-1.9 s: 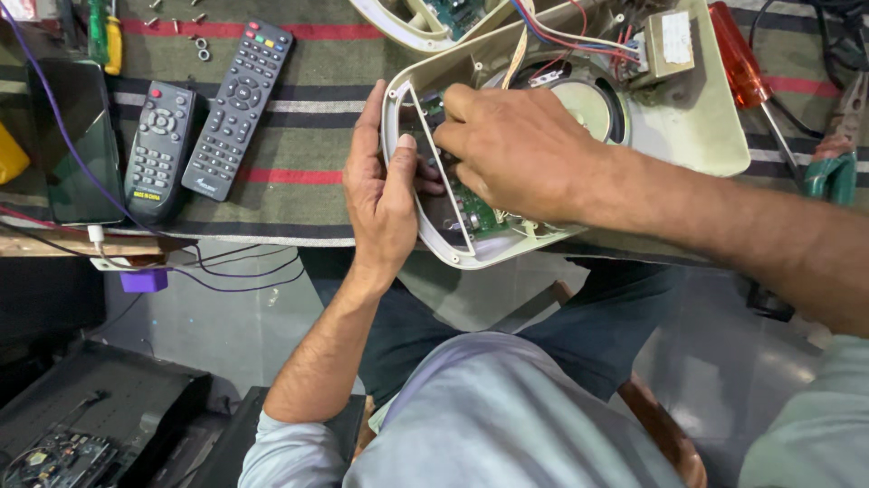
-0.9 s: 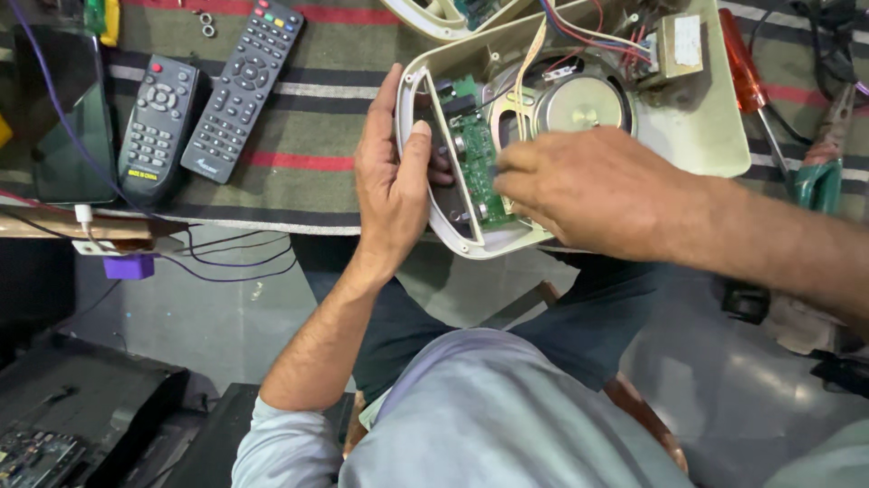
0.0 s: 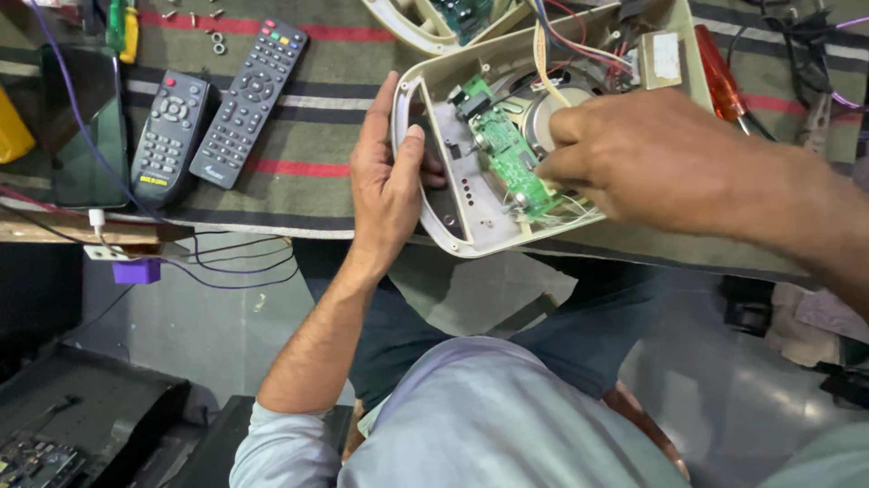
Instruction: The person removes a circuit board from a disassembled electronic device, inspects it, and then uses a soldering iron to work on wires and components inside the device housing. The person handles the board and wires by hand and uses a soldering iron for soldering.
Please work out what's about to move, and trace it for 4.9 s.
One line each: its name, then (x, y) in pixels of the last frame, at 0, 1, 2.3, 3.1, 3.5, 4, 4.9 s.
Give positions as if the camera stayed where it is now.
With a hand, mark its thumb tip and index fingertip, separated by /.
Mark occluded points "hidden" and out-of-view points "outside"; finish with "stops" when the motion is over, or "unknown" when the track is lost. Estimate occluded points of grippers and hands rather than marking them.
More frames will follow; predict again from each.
green circuit board with white wires: (502, 146) (648, 55) (613, 62) (624, 61) (616, 77) (622, 78) (595, 135)
left hand: (416, 131)/(394, 73) (551, 94)/(577, 51) (536, 24)/(571, 37) (580, 78)/(586, 30) (574, 95)/(592, 54) (560, 97)/(576, 43) (522, 146)/(543, 85)
right hand: (586, 189)/(542, 173) (728, 45)/(700, 21) (718, 78)/(695, 66) (704, 67)/(675, 107) (704, 75)/(675, 96) (702, 100)/(690, 85) (678, 150)/(699, 118)

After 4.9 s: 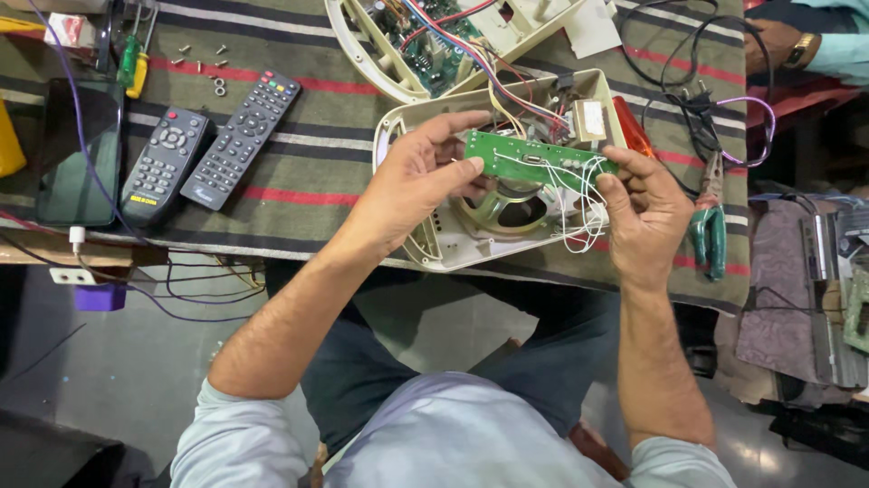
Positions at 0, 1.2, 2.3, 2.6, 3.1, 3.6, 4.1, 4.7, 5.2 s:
green circuit board with white wires: (534, 160) (536, 170) (529, 176) (526, 173) (523, 176) (516, 175) stops
left hand: (475, 164)/(491, 119) (475, 178)/(485, 136) (469, 180)/(477, 152) (466, 176)/(474, 150) (465, 176)/(474, 144) (457, 172)/(468, 138) (456, 172)/(467, 136) stops
right hand: (599, 176)/(612, 151) (598, 189)/(617, 154) (508, 243)/(515, 236) (490, 257)/(500, 242) (528, 236)/(552, 226) (537, 228)/(547, 222) (549, 222)/(568, 212) (520, 259)/(558, 237) (586, 197)/(603, 172)

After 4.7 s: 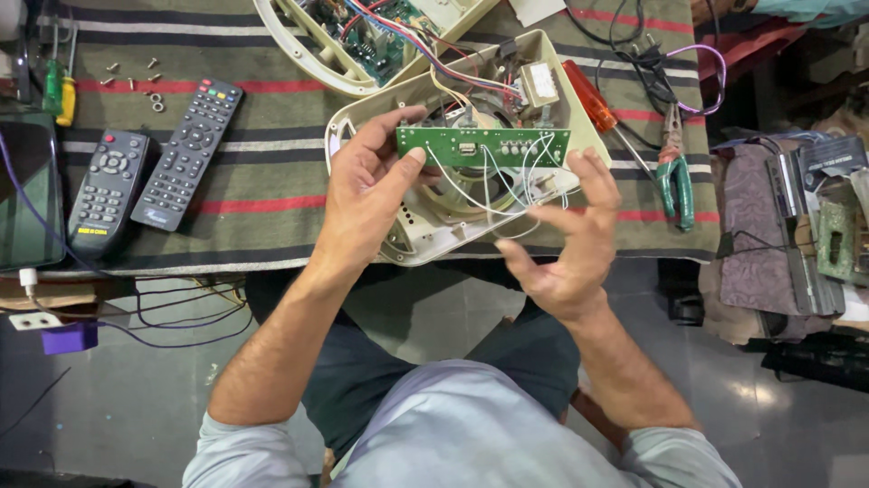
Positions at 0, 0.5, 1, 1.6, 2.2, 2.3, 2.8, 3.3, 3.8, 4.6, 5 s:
left hand: (420, 151)/(422, 110) (422, 155)/(425, 114) (420, 161)/(426, 130) (428, 164)/(429, 128) (419, 157)/(422, 122) (417, 156)/(419, 117) (416, 154)/(419, 116) (416, 153)/(419, 117) (413, 155)/(413, 119) (413, 176)/(417, 146) (422, 176)/(427, 141)
right hand: (505, 232)/(539, 203) (562, 159)/(575, 130) (558, 167)/(561, 152) (544, 160)/(557, 126) (557, 149)/(564, 139) (561, 145)/(570, 136) (562, 143)/(569, 135) (562, 143)/(571, 136) (578, 142)/(574, 127) (544, 162)/(552, 139) (536, 157)/(549, 137)

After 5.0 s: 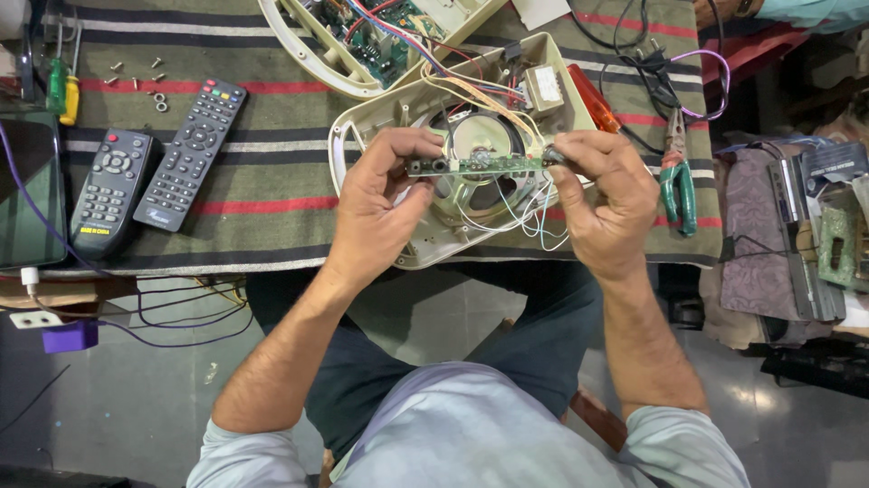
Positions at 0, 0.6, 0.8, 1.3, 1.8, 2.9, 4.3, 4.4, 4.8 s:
green circuit board with white wires: (485, 165) (490, 170) (491, 169) (491, 166) (489, 164) (506, 161) stops
left hand: (432, 186)/(437, 152) (433, 196)/(442, 167) (434, 196)/(441, 170) (432, 194)/(438, 170) (430, 192)/(438, 161) (437, 188)/(452, 151) stops
right hand: (548, 168)/(563, 148) (553, 166)/(571, 158) (556, 162)/(565, 150) (554, 180)/(563, 125) (549, 178)/(556, 132) (570, 164)/(577, 127) (585, 152)/(586, 138) stops

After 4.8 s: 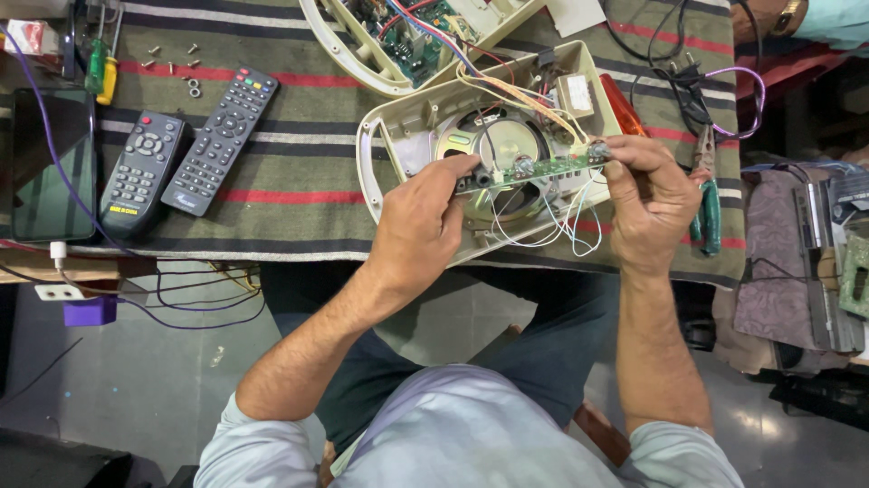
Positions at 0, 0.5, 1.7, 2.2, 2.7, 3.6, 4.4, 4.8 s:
green circuit board with white wires: (534, 171) (536, 166) (523, 136) (523, 171) (525, 202) hidden hidden hidden
left hand: (451, 198)/(472, 158) (463, 194)/(477, 148) (471, 144)/(467, 101) (481, 156)/(473, 116) (472, 195)/(468, 160) (266, 359)/(262, 347) (258, 287)/(243, 276) (268, 294)/(261, 293)
right hand: (606, 161)/(611, 155) (609, 158)/(612, 150) (595, 129)/(590, 125) (586, 175)/(583, 168) (589, 218)/(578, 197) (284, 393)/(267, 387) (229, 329)/(209, 317) (226, 330)/(205, 319)

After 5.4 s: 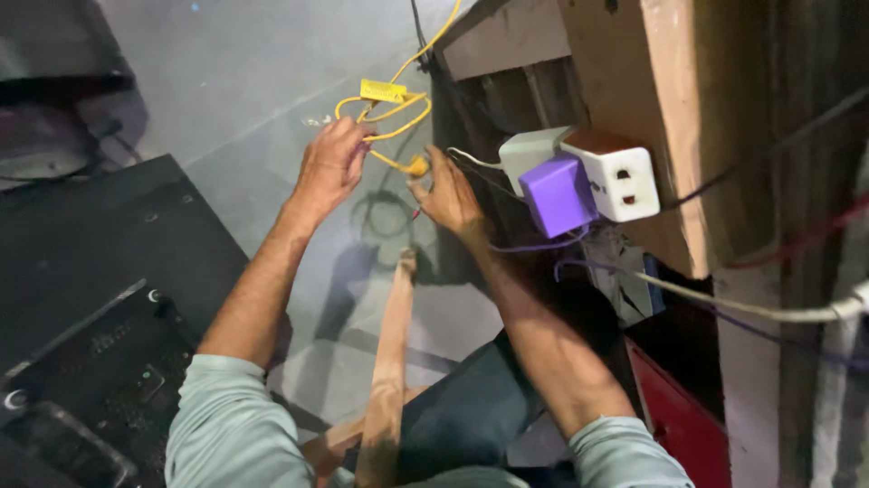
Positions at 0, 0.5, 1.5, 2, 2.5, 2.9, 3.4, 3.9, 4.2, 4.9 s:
yellow soldering iron with cord and plug: (383, 103) (342, 61) (305, 243) (419, 297) (354, 305) (394, 257) (396, 238) (407, 242) (427, 242) (384, 243)
left hand: (368, 145)/(375, 133) (250, 90)/(280, 81) (183, 185)/(183, 175) (285, 239)/(282, 195) (562, 317)/(599, 282) (547, 171)/(498, 181) (576, 152)/(528, 151) (600, 159)/(553, 161) (607, 154)/(559, 162) (413, 257)/(418, 262)
right hand: (402, 176)/(423, 135) (416, 178)/(438, 169) outside (528, 424)/(549, 425) (594, 345)/(725, 294) (609, 289)/(650, 241) (617, 280)/(662, 230) (604, 285)/(656, 238) (597, 286)/(644, 241) (458, 297)/(474, 261)

